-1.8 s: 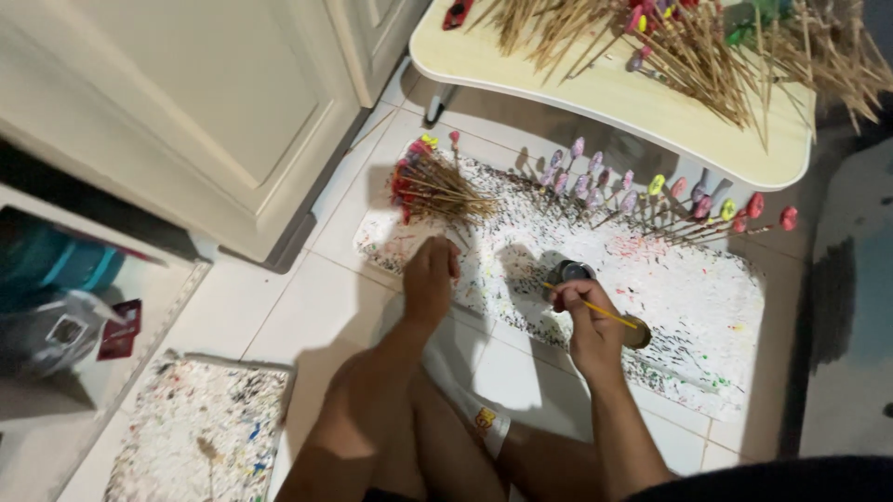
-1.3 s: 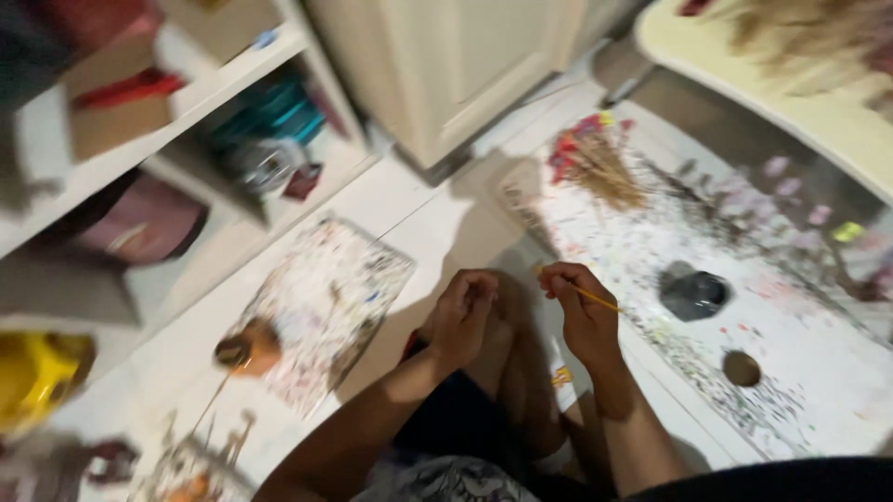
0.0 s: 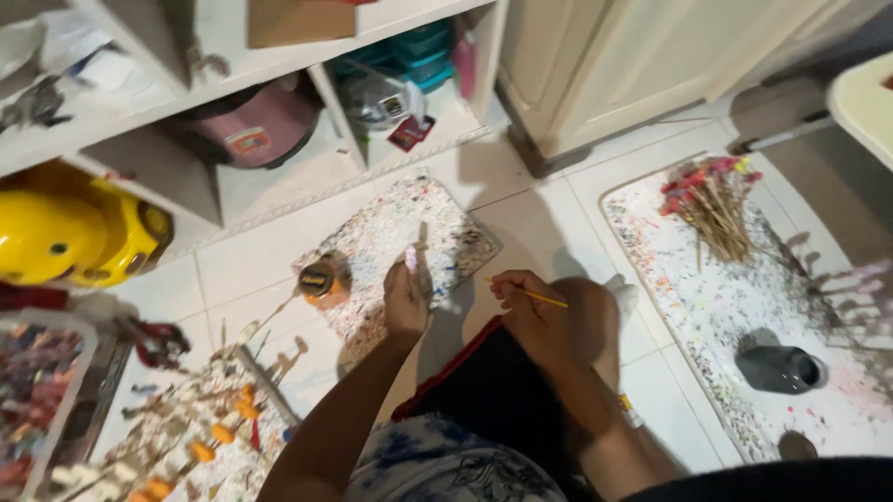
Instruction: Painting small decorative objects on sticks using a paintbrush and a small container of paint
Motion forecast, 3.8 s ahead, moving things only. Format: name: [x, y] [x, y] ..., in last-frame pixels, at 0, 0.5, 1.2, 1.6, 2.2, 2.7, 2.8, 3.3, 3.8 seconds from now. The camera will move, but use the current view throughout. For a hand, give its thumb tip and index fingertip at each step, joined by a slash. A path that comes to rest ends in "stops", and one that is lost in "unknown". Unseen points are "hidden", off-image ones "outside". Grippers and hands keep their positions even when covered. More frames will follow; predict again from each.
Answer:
yellow paintbrush: [537, 296] [850, 398] outside outside outside outside outside outside outside
lilac ornament on a wooden stick: [412, 259] [746, 247] outside outside outside outside outside outside outside
left hand: [414, 270]/[419, 263] [738, 282]/[748, 289] outside outside outside outside outside outside outside
right hand: [508, 287]/[494, 285] [818, 374]/[815, 363] outside outside outside outside outside outside outside

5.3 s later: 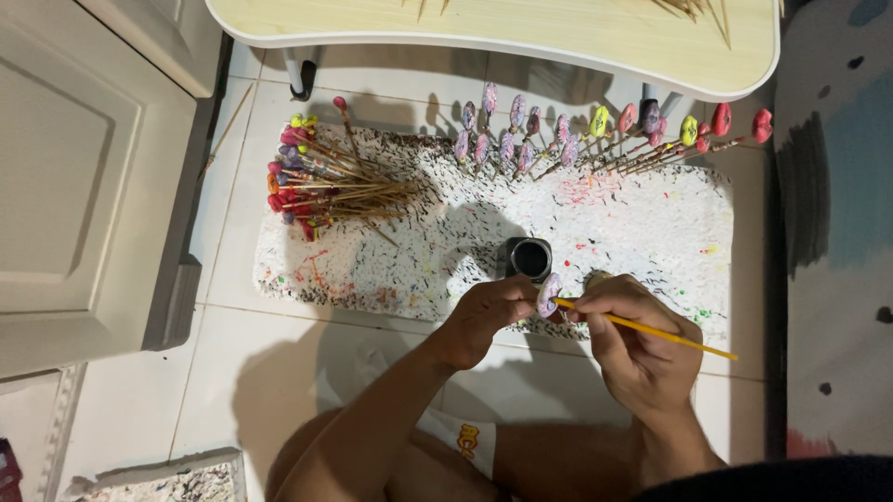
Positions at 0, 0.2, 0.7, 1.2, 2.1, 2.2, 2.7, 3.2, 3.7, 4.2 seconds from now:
right hand: [583, 319]/[579, 309] [589, 314]/[589, 311] [592, 315]/[590, 310] [589, 318]/[587, 313] [591, 312]/[590, 305] [594, 313]/[591, 305] [599, 306]/[594, 296] [584, 326]/[582, 323] stops

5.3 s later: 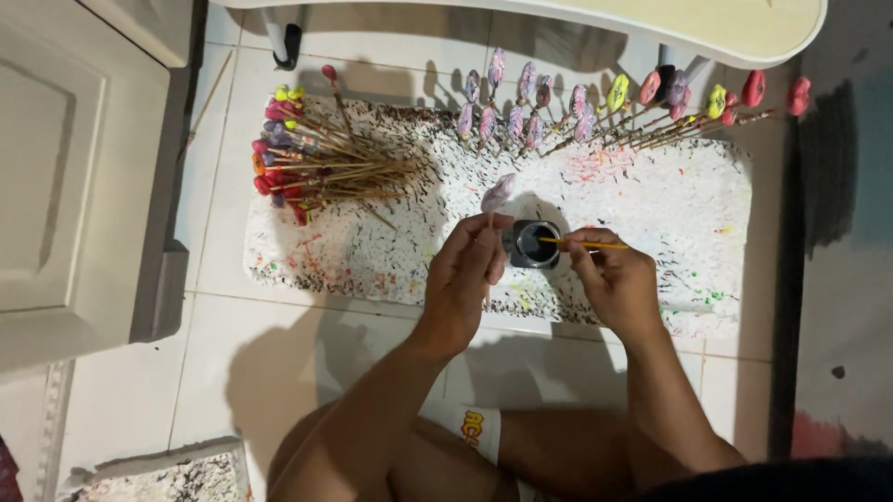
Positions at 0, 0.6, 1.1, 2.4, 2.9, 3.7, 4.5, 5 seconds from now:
yellow paintbrush: [585, 244] [577, 240] [649, 286] [638, 300] [641, 295] [661, 283] [639, 306] [625, 316]
lilac ornament on a wooden stick: [498, 194] [495, 191] [543, 240] [546, 250] [548, 249] [556, 255] [548, 252] [548, 248]
left hand: [486, 233]/[513, 217] [487, 240]/[509, 214] [550, 286]/[564, 268] [557, 295]/[570, 275] [556, 296]/[569, 276] [558, 301]/[572, 286] [558, 299]/[570, 278] [557, 299]/[572, 286]
right hand: [574, 248]/[569, 244] [564, 244]/[560, 240] [638, 280]/[607, 267] [594, 279]/[590, 279] [601, 275]/[595, 275] [623, 263]/[617, 259] [595, 282]/[589, 285] [586, 300]/[574, 290]

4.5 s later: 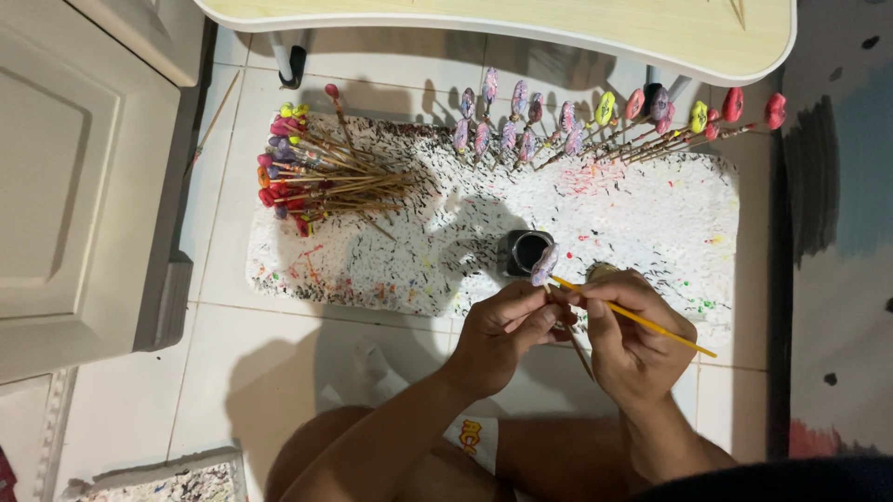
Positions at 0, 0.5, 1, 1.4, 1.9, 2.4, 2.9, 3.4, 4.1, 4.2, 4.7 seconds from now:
yellow paintbrush: [632, 315] [619, 325] [588, 248] [575, 247] [599, 244] [605, 314] [593, 313] [594, 315] [599, 316] [601, 314] [609, 310]
lilac ornament on a wooden stick: [544, 265] [544, 261] [474, 205] [474, 206] [491, 229] [519, 266] stops
left hand: [555, 309]/[567, 290] [554, 309]/[568, 298] [472, 248]/[492, 236] [477, 253]/[498, 230] [509, 267]/[524, 248] [545, 296]/[556, 279] [553, 292]/[564, 283] [552, 290]/[562, 281] [547, 293]/[557, 282] [546, 295]/[559, 282] [543, 296]/[550, 274]
right hand: [589, 293]/[584, 295] [581, 310]/[570, 301] [573, 254]/[566, 251] [565, 255]/[560, 248] [591, 249]/[586, 245] [568, 296]/[567, 291] [554, 291]/[554, 291] [557, 291]/[555, 291] [561, 293]/[560, 291] [563, 292]/[560, 290] [571, 289]/[567, 289]

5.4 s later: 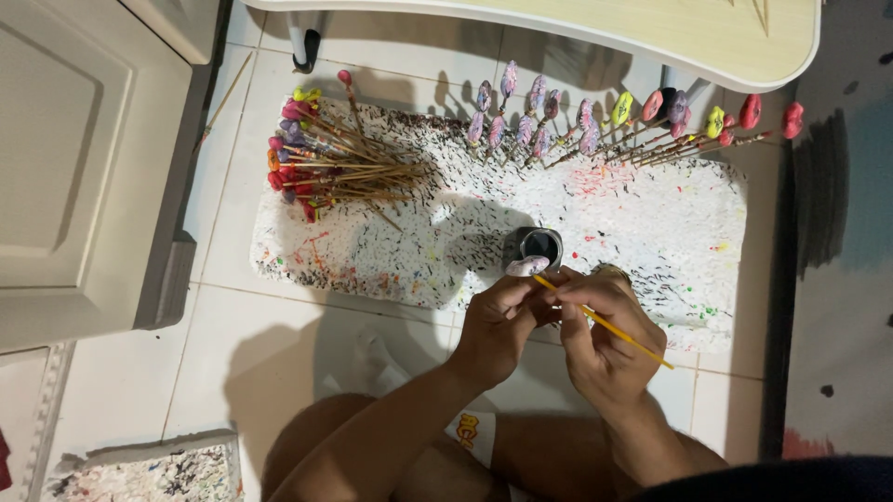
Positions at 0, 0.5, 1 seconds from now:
yellow paintbrush: [603, 321] [591, 322] [579, 330]
left hand: [554, 297]/[564, 294] [546, 302]/[560, 288] [544, 301]/[550, 281]
right hand: [567, 294]/[561, 294] [550, 306]/[550, 297] [542, 317]/[540, 303]

